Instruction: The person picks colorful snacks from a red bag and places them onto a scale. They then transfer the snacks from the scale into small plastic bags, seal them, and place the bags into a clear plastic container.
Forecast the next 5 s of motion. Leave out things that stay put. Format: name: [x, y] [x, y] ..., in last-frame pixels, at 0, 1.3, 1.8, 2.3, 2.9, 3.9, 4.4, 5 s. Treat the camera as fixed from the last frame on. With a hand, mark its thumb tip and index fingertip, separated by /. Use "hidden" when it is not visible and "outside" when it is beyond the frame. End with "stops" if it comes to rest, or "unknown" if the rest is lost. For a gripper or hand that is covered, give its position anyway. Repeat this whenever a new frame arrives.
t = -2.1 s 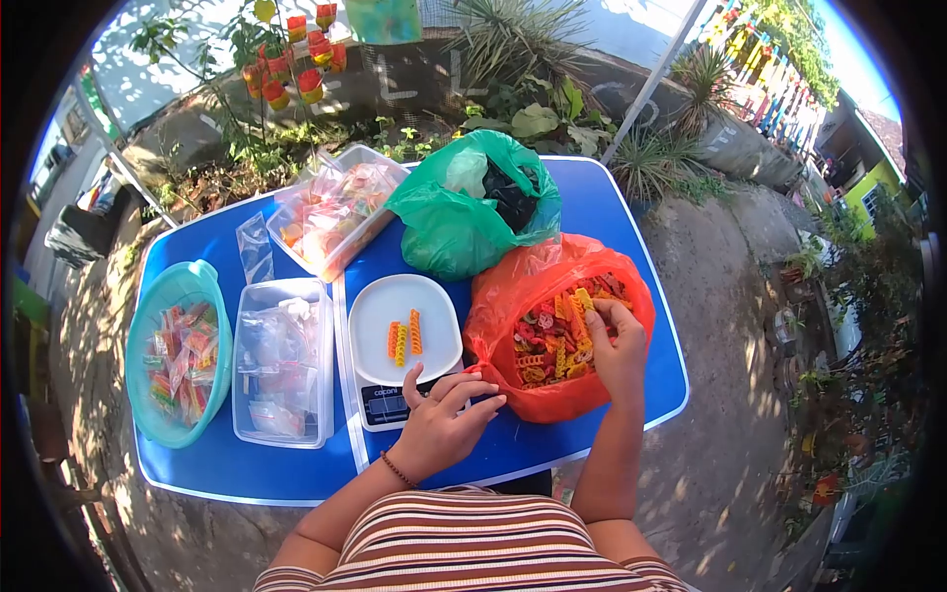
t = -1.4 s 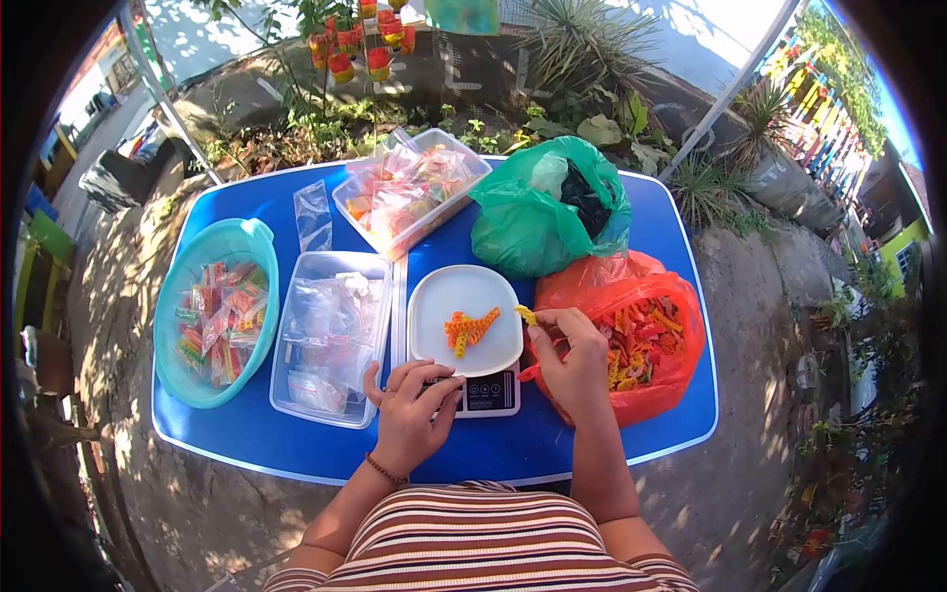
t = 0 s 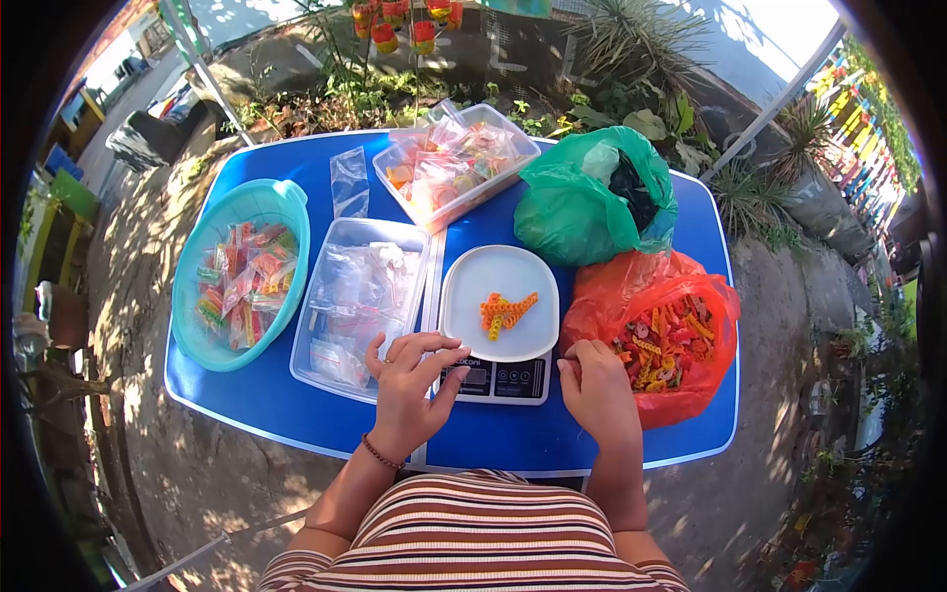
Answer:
small clear zip bag: hidden [494, 328] [467, 372] [477, 394] [492, 403] [481, 387] [486, 393] [479, 386]
long orange lattice snack: [502, 311] [502, 311] [502, 311] [509, 342] [512, 371] [482, 397] [480, 406] [473, 397]
orange spiral snack: [522, 308] [522, 308] [522, 308] [522, 308] [522, 308] [520, 317] [518, 357] [486, 393]
left hand: [461, 374]/[467, 356] [478, 387]/[496, 380] [465, 344]/[479, 330] [483, 370]/[486, 360] [510, 396]/[505, 371] [482, 366]/[491, 357] [501, 378]/[499, 365] [478, 363]/[486, 350]
right hand: [564, 363]/[572, 360] [510, 352]/[500, 342] [526, 336]/[521, 321] [533, 334]/[524, 320] [526, 370]/[529, 361] [541, 325]/[541, 310] [538, 350]/[544, 343] [508, 318]/[512, 307]

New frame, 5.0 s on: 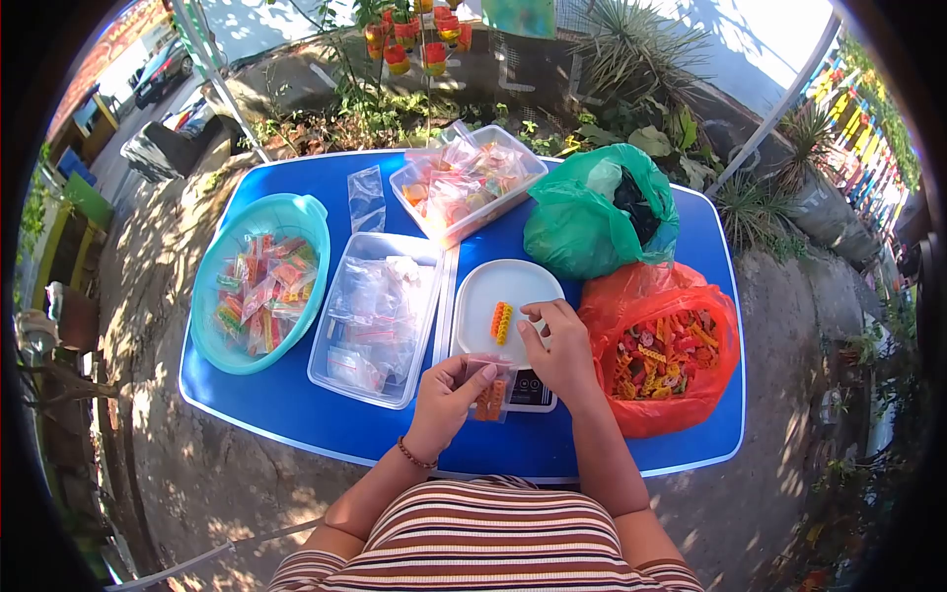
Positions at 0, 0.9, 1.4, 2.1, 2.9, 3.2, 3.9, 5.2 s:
small clear zip bag: [490, 391] [489, 389] [497, 396] [476, 385] [503, 401] [497, 402] [510, 390] [515, 392]
yellow lattice snack: [505, 324] [523, 323] [502, 381] hidden hidden hidden hidden hidden
short orange lattice snack: [497, 320] [497, 320] [497, 320] [511, 328] [518, 373] hidden hidden hidden
left hand: [490, 369]/[497, 358] [492, 373]/[490, 357] [494, 373]/[500, 364] [478, 362]/[482, 353] [493, 368]/[512, 371] [491, 365]/[509, 379] [492, 375]/[492, 372] [504, 405]/[507, 375]
right hand: [518, 327]/[522, 317] [531, 325]/[540, 309] [508, 359]/[512, 354] [523, 337]/[521, 330] [522, 367]/[525, 360] [506, 388]/[508, 380] [537, 379]/[540, 378] [530, 396]/[524, 378]

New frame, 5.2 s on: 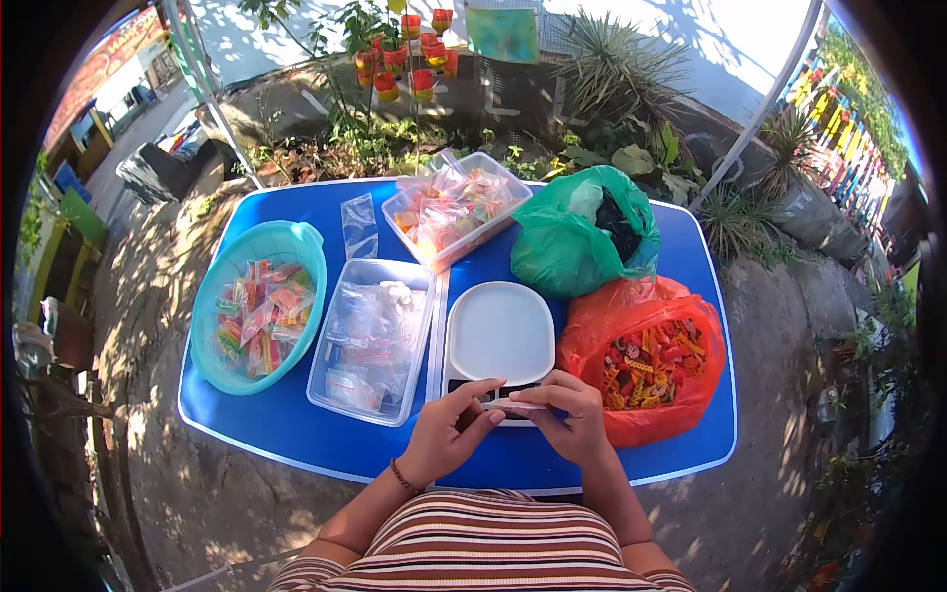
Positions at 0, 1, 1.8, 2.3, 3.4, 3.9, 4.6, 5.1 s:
small clear zip bag: [506, 406] [253, 327] hidden hidden hidden hidden hidden hidden
left hand: [496, 418]/[498, 390] [281, 375]/[255, 349] [582, 433]/[607, 403] [585, 409]/[588, 411] [581, 424]/[591, 413] [573, 427]/[588, 409] [583, 422]/[600, 394] [610, 413]/[604, 336]
right hand: [521, 408]/[514, 392] [301, 388]/[276, 349] [626, 407]/[627, 402] [620, 376]/[626, 351] [624, 386]/[627, 359] [635, 373]/[644, 359] [658, 364]/[659, 348] [682, 347]/[680, 332]

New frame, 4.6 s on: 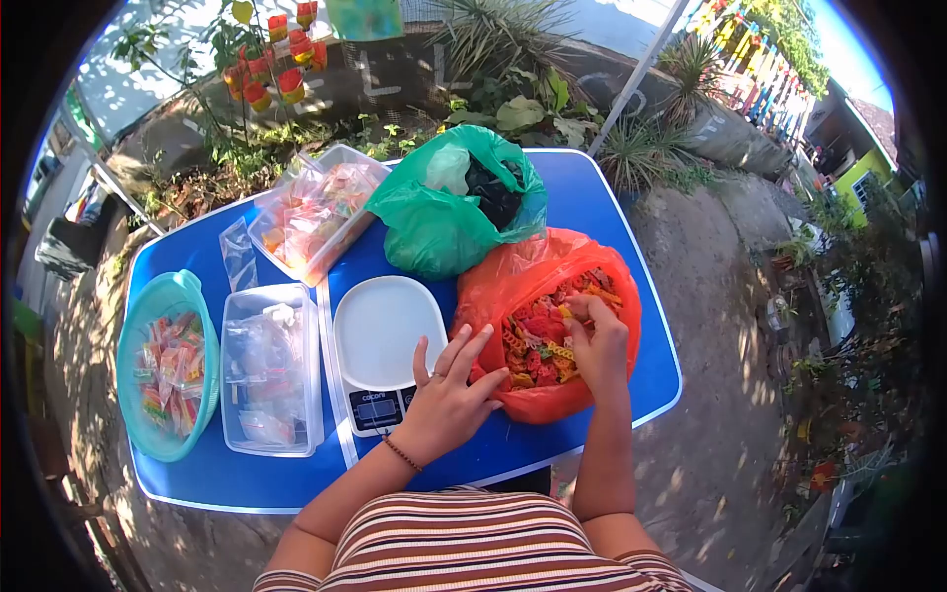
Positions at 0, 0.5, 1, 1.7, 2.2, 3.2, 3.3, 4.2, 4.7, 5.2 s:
yellow lattice snack: hidden hidden hidden hidden hidden hidden hidden [543, 317] [390, 337] [407, 346]
white lattice snack: hidden hidden hidden hidden hidden hidden hidden [556, 304] [384, 330] [399, 338]
left hand: [496, 407]/[504, 375] [522, 393]/[495, 311] [541, 387]/[509, 292] [531, 353]/[518, 273] [529, 348]/[535, 273] [491, 375]/[499, 346] [488, 385]/[498, 360] [458, 402]/[464, 385] [369, 396]/[361, 375] [426, 390]/[422, 362]
right hand: [567, 327]/[564, 309] [595, 299]/[589, 284] [558, 263]/[563, 236] [533, 337]/[528, 307] [544, 364]/[538, 338] [567, 317]/[570, 297] [543, 314]/[546, 295] [554, 328]/[557, 314] [397, 349]/[398, 338] [443, 358]/[451, 349]

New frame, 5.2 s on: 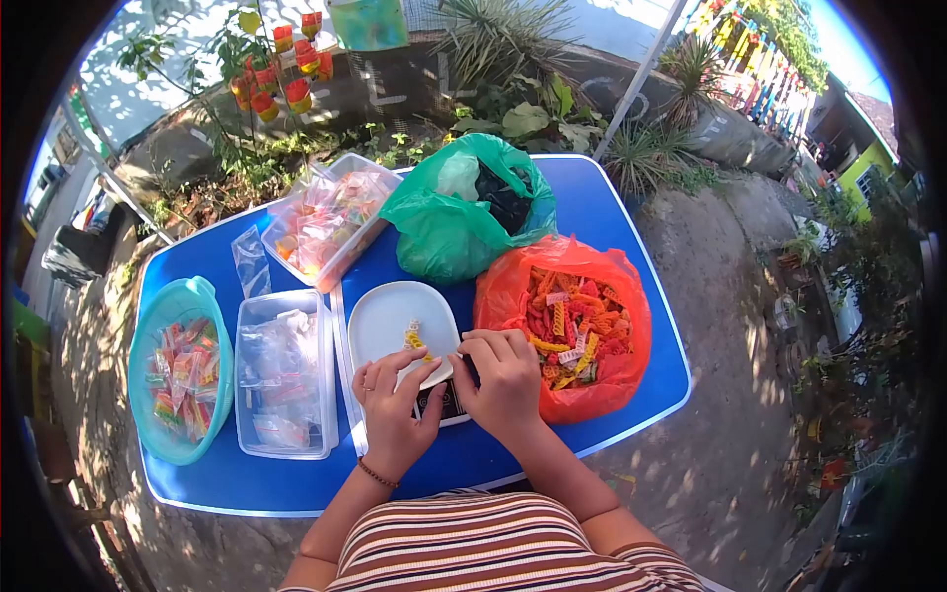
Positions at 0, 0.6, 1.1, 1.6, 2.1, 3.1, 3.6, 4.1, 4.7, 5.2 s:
red lattice snack: hidden [579, 334] [419, 337] stops
left hand: [440, 391]/[436, 364] [517, 418]/[535, 388] [413, 397]/[411, 378] [491, 402]/[503, 373] [517, 425]/[537, 390] [513, 426]/[532, 393] [519, 419]/[527, 361] [507, 416]/[520, 390] [518, 427]/[529, 407] [520, 425]/[525, 406]
right hand: [457, 359]/[464, 350] [572, 341]/[579, 333] [435, 367]/[433, 356] [540, 356]/[543, 344] [555, 332]/[561, 318] [595, 326]/[598, 322] [566, 331]/[571, 312] [581, 354]/[584, 327] [600, 373]/[611, 334] [594, 380]/[599, 365]

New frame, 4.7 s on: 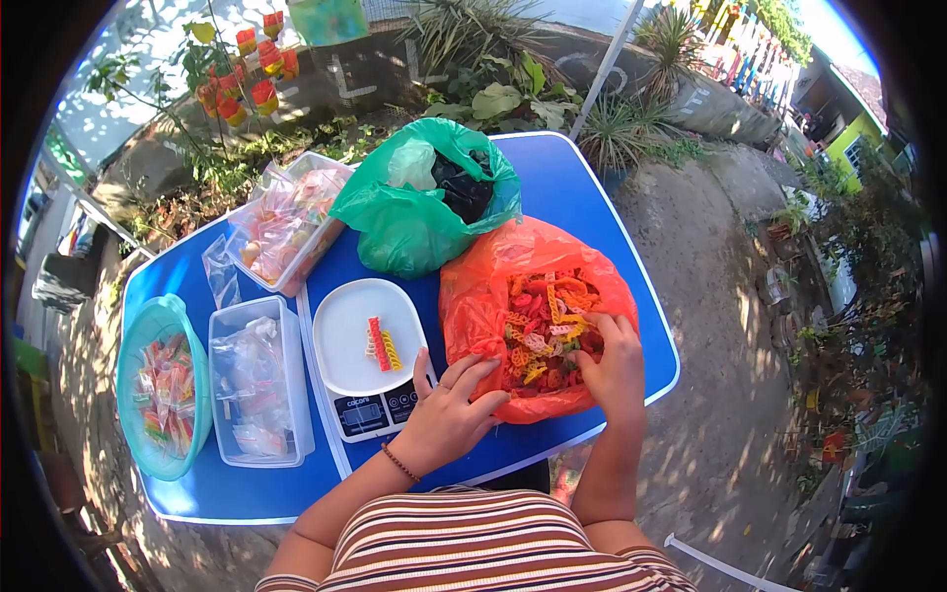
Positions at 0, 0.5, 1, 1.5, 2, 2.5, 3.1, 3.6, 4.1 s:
small clear zip bag: hidden hidden hidden hidden hidden hidden hidden [273, 424] [292, 415]
green lattice snack: [570, 360] [561, 357] [526, 344] [365, 343] stops
left hand: [491, 424]/[500, 403] [493, 422]/[497, 403] [472, 411]/[469, 378] [338, 407]/[327, 392] [376, 431]/[370, 412] [381, 448]/[377, 436] [360, 440]/[356, 431] [264, 427]/[260, 414] [275, 416]/[274, 405]
right hand: [576, 363]/[585, 320] [570, 370]/[574, 355] [533, 330]/[532, 325] [365, 338]/[372, 331] [399, 399]/[403, 388] [399, 411]/[400, 399] [360, 421]/[356, 411] [295, 452]/[274, 441] [303, 455]/[284, 442]

